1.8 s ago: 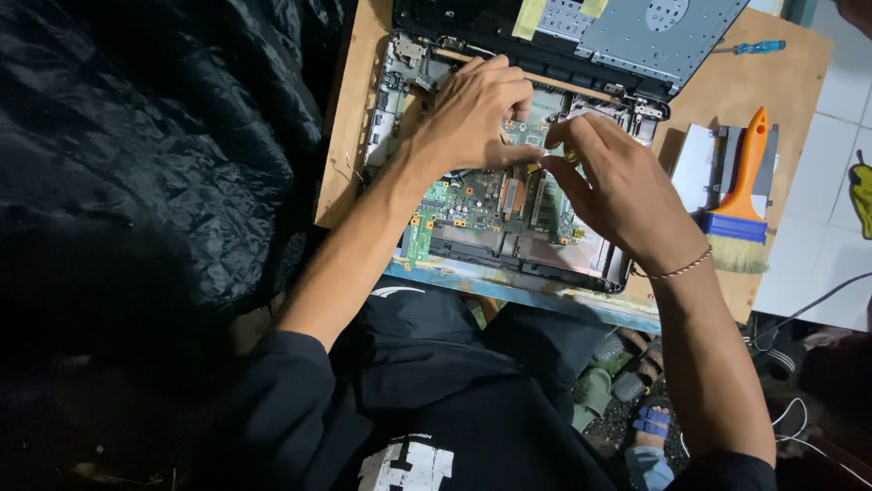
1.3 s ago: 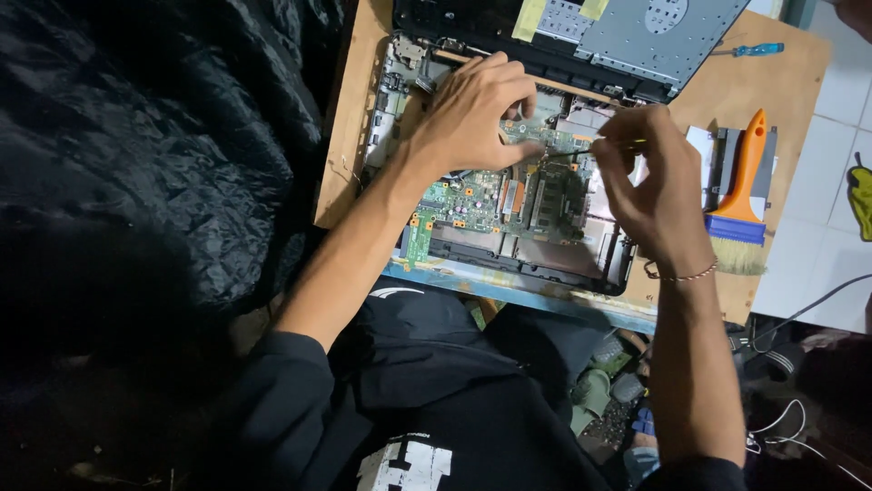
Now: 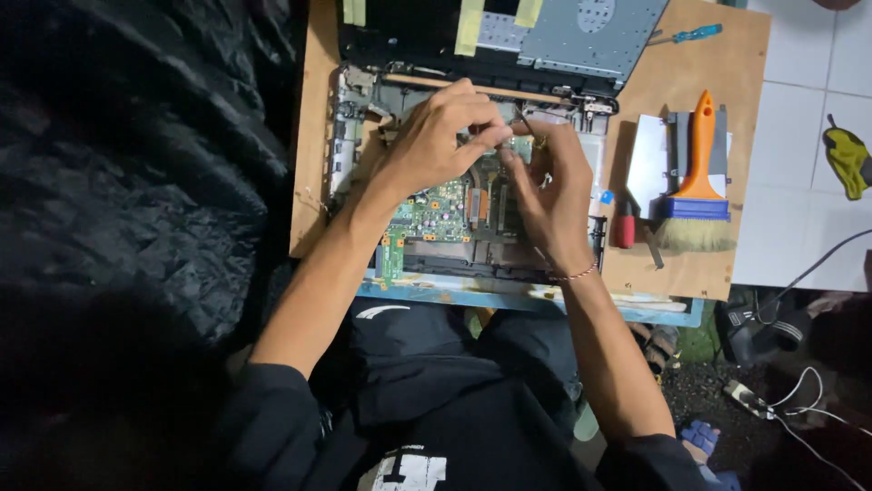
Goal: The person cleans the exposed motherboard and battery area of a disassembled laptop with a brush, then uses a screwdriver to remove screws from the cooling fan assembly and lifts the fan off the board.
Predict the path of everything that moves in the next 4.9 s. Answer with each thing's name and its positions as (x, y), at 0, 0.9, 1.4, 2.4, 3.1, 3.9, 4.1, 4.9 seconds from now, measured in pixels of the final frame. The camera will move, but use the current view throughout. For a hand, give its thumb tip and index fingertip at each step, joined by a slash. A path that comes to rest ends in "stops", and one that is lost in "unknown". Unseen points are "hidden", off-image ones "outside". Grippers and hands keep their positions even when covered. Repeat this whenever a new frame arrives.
small yellow-handled screwdriver: (537, 138) (649, 140) (631, 138) (556, 170) (535, 195) (504, 214) (493, 217) (472, 218)
left hand: (510, 131)/(489, 148) (501, 138)/(492, 135) (496, 145)/(486, 135) (494, 150)/(479, 144) stops
right hand: (506, 148)/(515, 131) (647, 145)/(640, 141) (616, 140)/(624, 129) (554, 167)/(556, 161) (524, 191)/(533, 187) (494, 218)/(501, 208) (478, 229)/(485, 214) (487, 230)/(475, 216)

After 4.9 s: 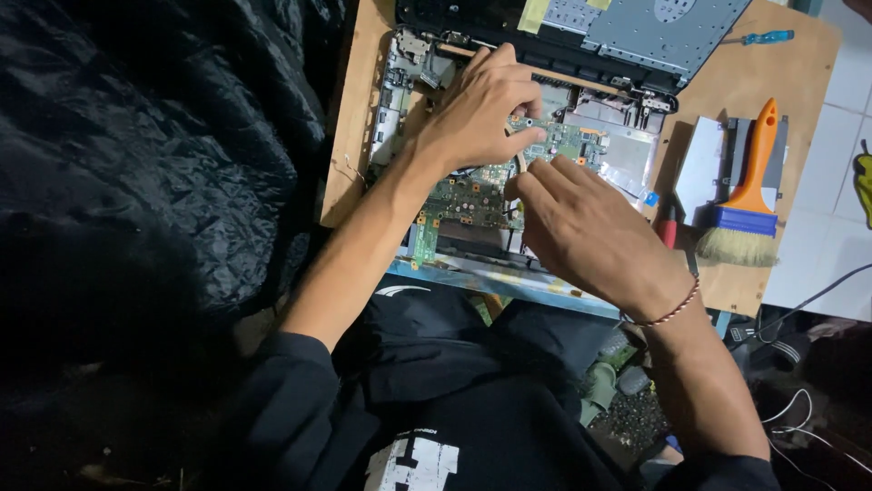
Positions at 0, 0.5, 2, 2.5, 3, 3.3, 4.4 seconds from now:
small yellow-handled screwdriver: (519, 205) (518, 203) (525, 204) (525, 203) (570, 201) (564, 210) (548, 211)
right hand: (533, 219)/(522, 202) (512, 218)/(518, 202) (512, 218)/(519, 195) (524, 214)/(522, 204) (557, 206)/(558, 196) (553, 214)/(560, 204) (537, 225)/(543, 207)

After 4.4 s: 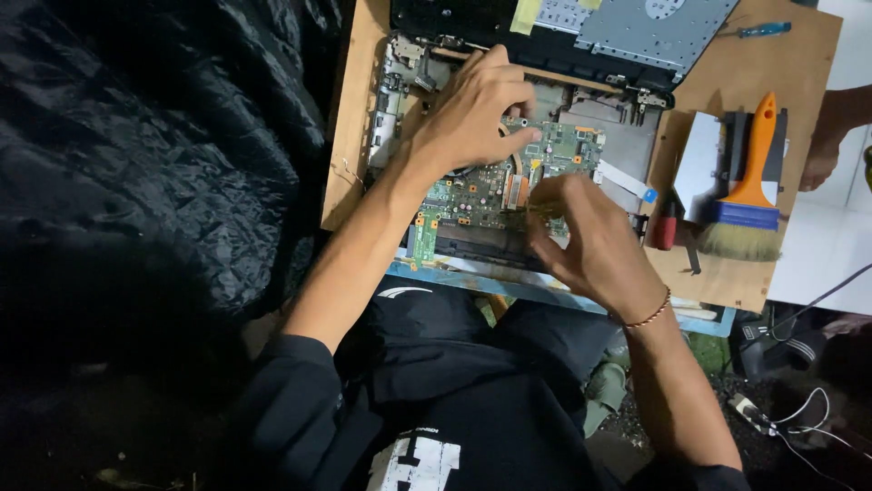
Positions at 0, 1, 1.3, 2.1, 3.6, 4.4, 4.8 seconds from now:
small yellow-handled screwdriver: (542, 209) (585, 192) (613, 183) (599, 146) (661, 142) (568, 166) (568, 166)
left hand: (538, 133)/(524, 121) (540, 129)/(533, 117) (547, 174)/(561, 163) (569, 139)/(591, 124) (527, 119)/(506, 117) stops
right hand: (532, 224)/(537, 205) (581, 189)/(587, 182) (615, 174)/(620, 176) (578, 163)/(592, 139) (660, 158)/(662, 114) (559, 164)/(560, 164) (561, 165)/(561, 164)

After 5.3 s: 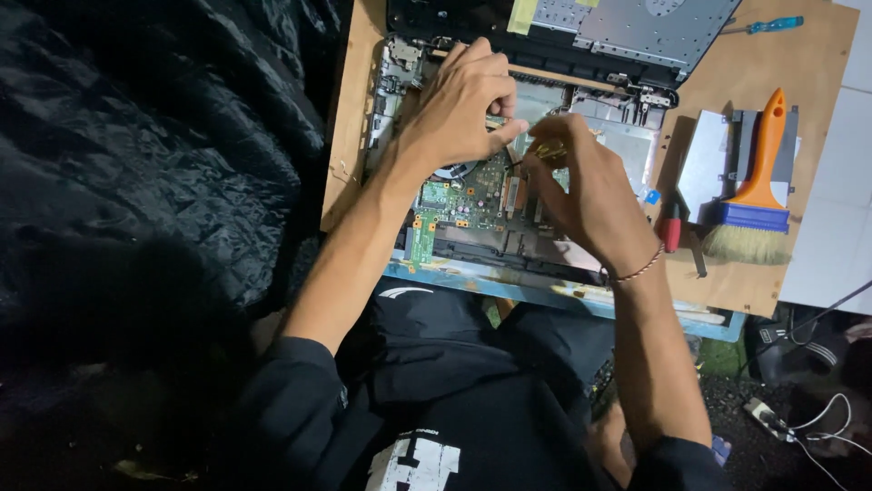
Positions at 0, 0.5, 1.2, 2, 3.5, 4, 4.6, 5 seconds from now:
small yellow-handled screwdriver: (544, 154) (515, 154) (510, 146) (522, 158) (521, 147) (593, 135) (622, 130) (581, 126)
left hand: (521, 126)/(496, 120) (525, 115)/(498, 116) (515, 123)/(496, 121) (498, 118)/(494, 122) (518, 126)/(494, 123) (522, 120)/(517, 111) (549, 129)/(545, 127) (552, 128)/(547, 137)
right hand: (527, 163)/(538, 136) (508, 170)/(501, 141) (505, 150)/(515, 142) (518, 172)/(518, 142) (514, 151)/(528, 143) (588, 125)/(601, 123) (626, 124)/(626, 118) (548, 130)/(560, 112)

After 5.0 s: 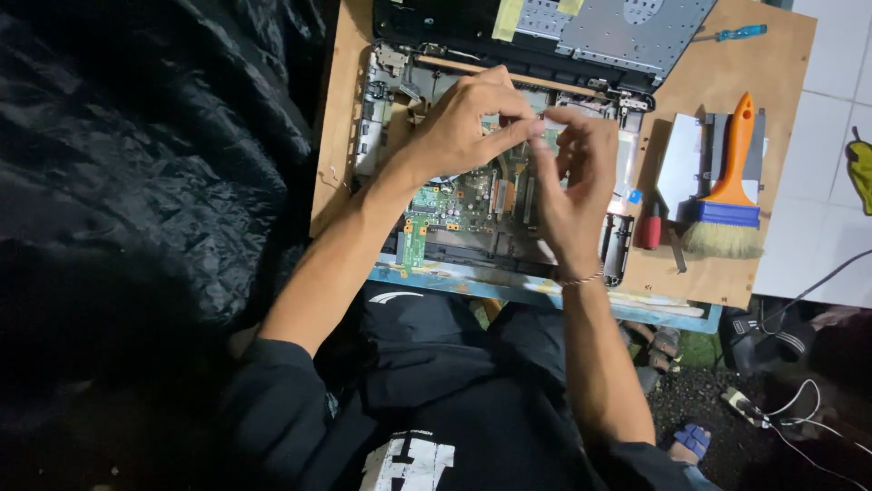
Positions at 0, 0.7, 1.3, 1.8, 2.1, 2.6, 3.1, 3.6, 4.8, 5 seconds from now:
small yellow-handled screwdriver: (570, 130) (628, 153) (663, 167) (588, 210) (580, 229) (560, 231) (535, 218) (528, 214) stops
left hand: (541, 132)/(535, 141) (533, 115)/(530, 133) (524, 141)/(515, 128) (533, 170)/(512, 131) (528, 180)/(514, 130) stops
right hand: (537, 133)/(549, 116) (634, 129)/(648, 139) (654, 155)/(651, 145) (590, 217)/(594, 203) (575, 224)/(579, 223) (555, 225)/(554, 225) (513, 224)/(551, 227) (517, 220)/(531, 201) (544, 214)/(545, 221) (531, 217)/(533, 202)

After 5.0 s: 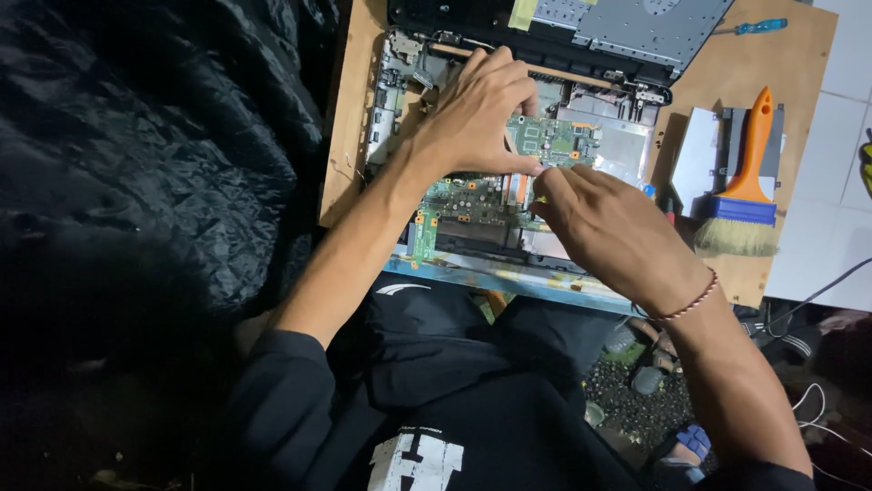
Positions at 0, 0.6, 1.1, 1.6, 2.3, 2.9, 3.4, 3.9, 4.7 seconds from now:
small yellow-handled screwdriver: (540, 200) (546, 202) (552, 199) (620, 172) (633, 168) (597, 155) (650, 147) (672, 151) hidden
left hand: (542, 170)/(524, 122) (540, 167)/(526, 121) (542, 172)/(526, 121) (541, 137)/(558, 145) (568, 118)/(543, 130) (563, 143)/(558, 139) (551, 89)/(565, 76) (533, 80)/(529, 75) (509, 58)/(508, 40)
right hand: (544, 209)/(548, 194) (530, 207)/(548, 189) (545, 208)/(554, 194) (627, 165)/(633, 163) (642, 162)/(631, 134) (557, 144)/(573, 133) (641, 136)/(640, 129) (669, 150)/(670, 151) (632, 176)/(618, 169)

